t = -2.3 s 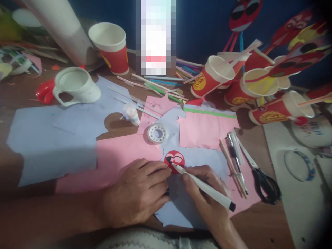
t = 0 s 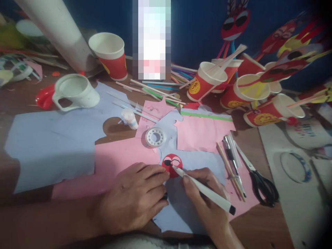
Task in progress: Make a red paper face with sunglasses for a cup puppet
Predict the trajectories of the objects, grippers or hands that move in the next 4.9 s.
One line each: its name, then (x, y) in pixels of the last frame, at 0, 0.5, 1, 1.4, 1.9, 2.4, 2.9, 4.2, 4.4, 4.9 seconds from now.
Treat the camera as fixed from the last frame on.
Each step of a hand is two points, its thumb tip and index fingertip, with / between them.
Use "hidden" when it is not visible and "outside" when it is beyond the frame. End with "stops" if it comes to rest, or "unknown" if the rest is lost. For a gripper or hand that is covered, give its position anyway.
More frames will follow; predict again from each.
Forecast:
white marker pen with black end: (204, 190) (204, 189) (205, 190) (205, 191) (201, 191) (201, 192) (201, 192) (219, 195) (219, 192) (210, 186)
right hand: (187, 177)/(187, 180) (187, 176)/(187, 177) (187, 177)/(188, 181) (188, 179)/(188, 179) (185, 178)/(185, 179) (184, 179)/(185, 179) (184, 179)/(184, 179) (200, 182)/(200, 179) (201, 178)/(202, 177) (192, 175)/(191, 175)

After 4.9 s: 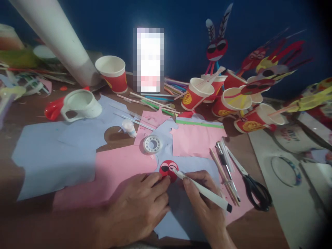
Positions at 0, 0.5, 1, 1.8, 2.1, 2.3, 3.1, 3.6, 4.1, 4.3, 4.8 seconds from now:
white marker pen with black end: (202, 190) (208, 192) (195, 193) (203, 193) (201, 191) (199, 191) (200, 192) (202, 194) (201, 194) stops
right hand: (186, 180)/(186, 180) (192, 180)/(193, 176) (184, 182)/(184, 175) (186, 181)/(186, 182) (184, 180)/(183, 180) (183, 179)/(183, 180) (183, 181)/(184, 181) (184, 181)/(185, 183) (184, 179)/(185, 182) stops

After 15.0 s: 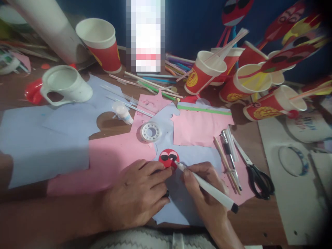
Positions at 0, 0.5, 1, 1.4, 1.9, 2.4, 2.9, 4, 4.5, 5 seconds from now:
white marker pen with black end: (206, 187) (206, 186) (204, 185) (204, 186) (203, 186) (203, 187) (205, 188) (218, 186) (216, 190) (225, 199)
black marker cap: (167, 194) (167, 194) (167, 194) (167, 194) (167, 193) (166, 194) (166, 194) (166, 194) (163, 193) (156, 194)
left hand: (170, 197)/(166, 194) (170, 197)/(164, 194) (169, 197)/(164, 194) (170, 198)/(166, 193) (170, 197)/(165, 192) (171, 197)/(166, 192) (170, 198)/(166, 192) (169, 197)/(164, 193) (164, 198)/(165, 191) (163, 196)/(168, 190)
right hand: (187, 171)/(189, 174) (186, 171)/(188, 174) (185, 171)/(188, 173) (185, 171)/(187, 174) (184, 171)/(186, 175) (185, 171)/(187, 174) (186, 172)/(188, 176) (201, 172)/(205, 168) (205, 180)/(203, 172) (215, 185)/(212, 187)

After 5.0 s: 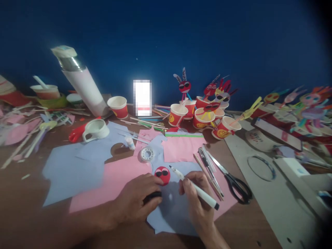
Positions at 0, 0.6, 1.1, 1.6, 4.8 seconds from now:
white marker pen with black end: (194, 187) (192, 195) (190, 203) (186, 206) (175, 151)
black marker cap: (153, 196) (153, 182) (155, 190) (155, 195) (168, 148)
left hand: (158, 197)/(162, 194) (158, 186)/(163, 183) (157, 193)/(161, 190) (159, 200)/(162, 201) (138, 171)/(144, 178)
right hand: (187, 179)/(187, 182) (199, 183)/(189, 193) (189, 191)/(186, 203) (183, 194)/(181, 206) (173, 139)/(169, 140)

